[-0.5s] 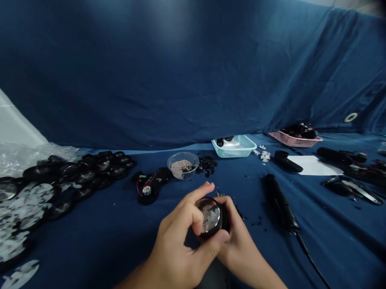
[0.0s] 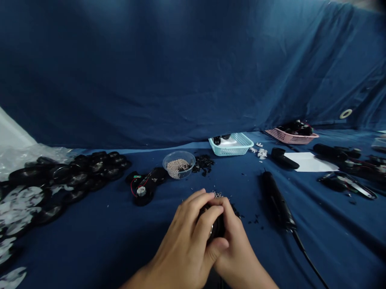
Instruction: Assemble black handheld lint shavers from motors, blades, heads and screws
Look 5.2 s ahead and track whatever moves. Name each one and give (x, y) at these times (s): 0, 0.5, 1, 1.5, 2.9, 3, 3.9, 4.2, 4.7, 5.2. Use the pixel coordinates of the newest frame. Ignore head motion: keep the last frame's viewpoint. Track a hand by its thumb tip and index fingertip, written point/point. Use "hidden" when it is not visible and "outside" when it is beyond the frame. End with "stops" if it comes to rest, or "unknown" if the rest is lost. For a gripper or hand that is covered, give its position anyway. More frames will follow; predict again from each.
black lint shaver body with white blade: (218, 233) (210, 236) (219, 228) (220, 226) (220, 239) (218, 240) (215, 211) (217, 208) (214, 217) (213, 237)
round black cap with metal mesh: (210, 225) (190, 222) (202, 213) (196, 207) (202, 196) (198, 199) (193, 203) (195, 199) (196, 198) (200, 197)
left hand: (222, 245)/(221, 209) (199, 223)/(203, 200) (205, 233)/(208, 183) (209, 219)/(203, 190) (210, 218)/(210, 177) (202, 219)/(212, 182) (201, 191)/(202, 188) (203, 189)/(204, 182) (205, 218)/(211, 181) (210, 234)/(222, 209)
right hand: (204, 235)/(204, 209) (220, 212)/(202, 194) (233, 212)/(216, 191) (227, 231)/(225, 193) (214, 194)/(193, 207) (213, 195)/(189, 211) (208, 226)/(224, 190) (210, 221)/(223, 187) (217, 209)/(220, 183) (217, 195)/(208, 190)

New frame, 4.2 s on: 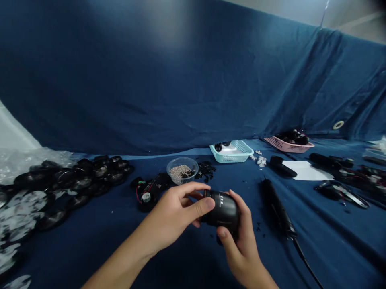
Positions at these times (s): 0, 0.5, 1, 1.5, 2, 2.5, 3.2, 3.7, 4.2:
black lint shaver body with white blade: (225, 215) (222, 224) (221, 244) (218, 243) (220, 230) (222, 225) (221, 237) (222, 222) (225, 213)
left hand: (215, 197)/(213, 190) (216, 225)/(221, 190) (222, 240)/(232, 216) (221, 221)/(216, 188) (222, 213)/(215, 184) (224, 221)/(219, 190) (210, 222)/(220, 192) (219, 220)/(217, 186) (218, 214)/(213, 188)
right hand: (219, 228)/(231, 195) (226, 216)/(227, 191) (226, 203)/(215, 197) (223, 204)/(205, 207) (224, 216)/(224, 193) (226, 220)/(227, 193) (223, 206)/(217, 196) (227, 218)/(228, 192) (219, 228)/(229, 196)

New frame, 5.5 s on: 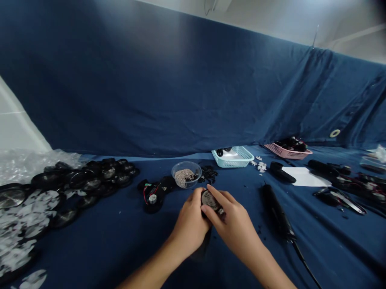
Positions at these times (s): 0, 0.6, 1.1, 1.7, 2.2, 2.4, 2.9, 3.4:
black lint shaver body with white blade: (206, 229) (191, 233) (187, 240) (187, 244) (186, 244) (186, 241) (187, 239) (188, 237)
round black cap with metal mesh: (210, 201) (207, 209) (202, 215) (204, 216) (200, 216) stops
left hand: (213, 215)/(211, 191) (199, 225)/(195, 202) (192, 226)/(191, 205) (193, 228)/(191, 208) (192, 228)/(189, 207) (192, 219)/(189, 205) (186, 209)/(193, 211) (187, 210)/(193, 212)
right hand: (210, 208)/(209, 187) (204, 218)/(203, 196) (206, 230)/(197, 205) (203, 223)/(201, 202) (201, 223)/(199, 196) (204, 209)/(202, 203) (200, 219)/(199, 199) (199, 222)/(199, 197)

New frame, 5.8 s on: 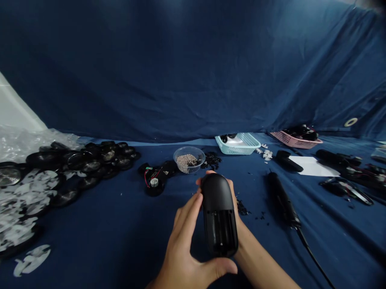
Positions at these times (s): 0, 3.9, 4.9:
black lint shaver body with empty head: hidden (240, 149) (185, 242)
left hand: (232, 265)/(199, 195) (178, 178)/(187, 178) (165, 205)/(199, 224)
right hand: (223, 178)/(204, 171) (252, 157)/(248, 148) (191, 243)/(192, 202)

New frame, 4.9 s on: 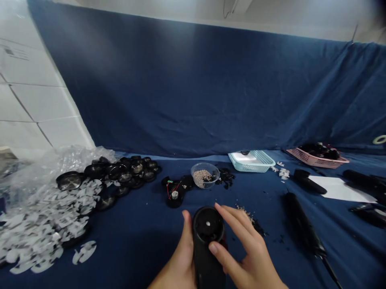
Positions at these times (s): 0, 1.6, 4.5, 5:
black lint shaver body with empty head: (209, 245) (198, 240) hidden (209, 226)
black corded electric screwdriver: (304, 224) (335, 224) (306, 233) (306, 233)
left hand: (190, 212)/(220, 233) (196, 220)/(195, 208) unknown
right hand: (215, 244)/(215, 210) (346, 228)/(344, 204) (265, 217)/(258, 215) (260, 217)/(262, 221)

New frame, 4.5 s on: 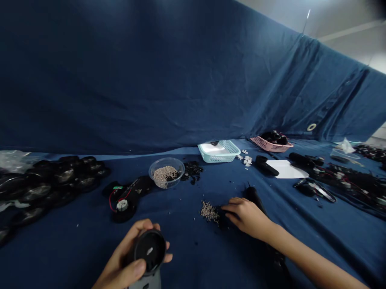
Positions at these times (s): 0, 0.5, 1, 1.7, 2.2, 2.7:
right hand: (229, 214)/(222, 212) (224, 215)/(226, 218) (269, 196)/(264, 197) (276, 201)/(271, 202) (260, 194)/(257, 196) (253, 203)/(257, 192)

